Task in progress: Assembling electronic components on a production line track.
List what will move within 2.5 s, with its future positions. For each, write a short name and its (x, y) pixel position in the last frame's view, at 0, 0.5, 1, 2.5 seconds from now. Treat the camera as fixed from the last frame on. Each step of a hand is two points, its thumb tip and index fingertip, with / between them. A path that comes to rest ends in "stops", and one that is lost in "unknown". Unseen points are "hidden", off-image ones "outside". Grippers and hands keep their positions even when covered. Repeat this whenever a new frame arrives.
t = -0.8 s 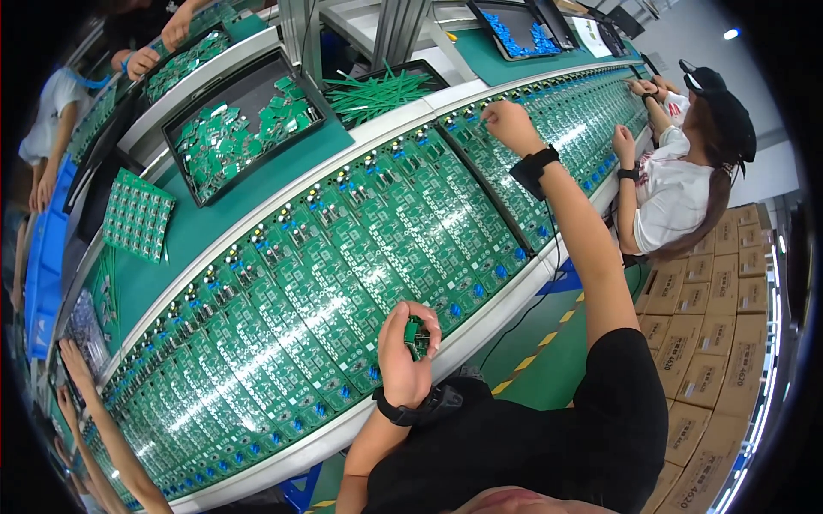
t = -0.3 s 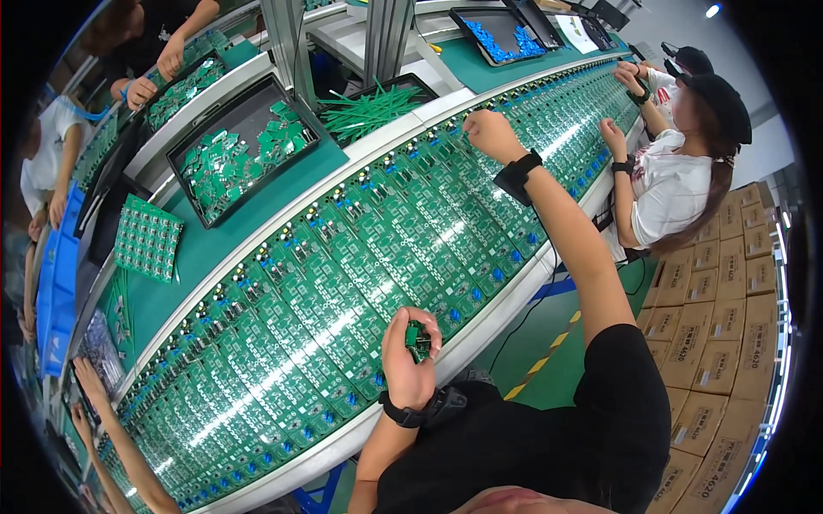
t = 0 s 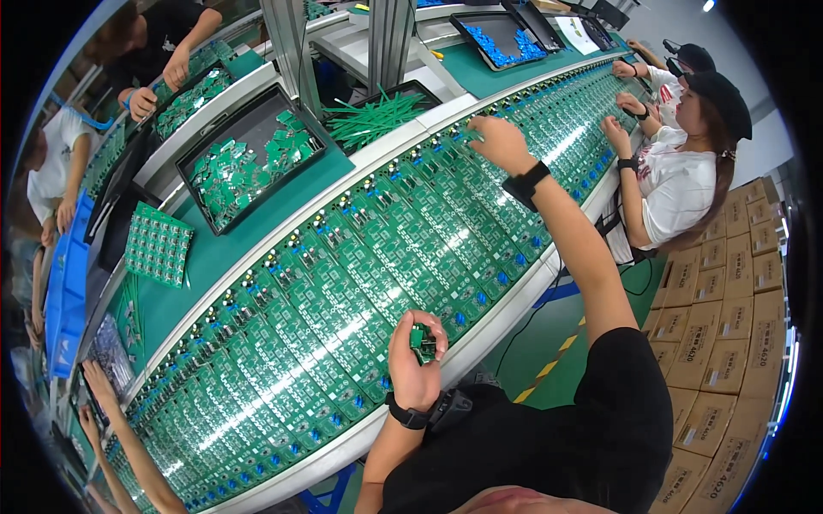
small green circuit board: hidden hidden (427, 330) (475, 135)
left hand: (407, 316)/(428, 326) (390, 319)/(409, 313) (401, 316)/(417, 313) (413, 314)/(431, 316)
right hand: (475, 144)/(471, 132) (432, 355)/(418, 342) (440, 324)/(427, 313) (478, 138)/(473, 132)

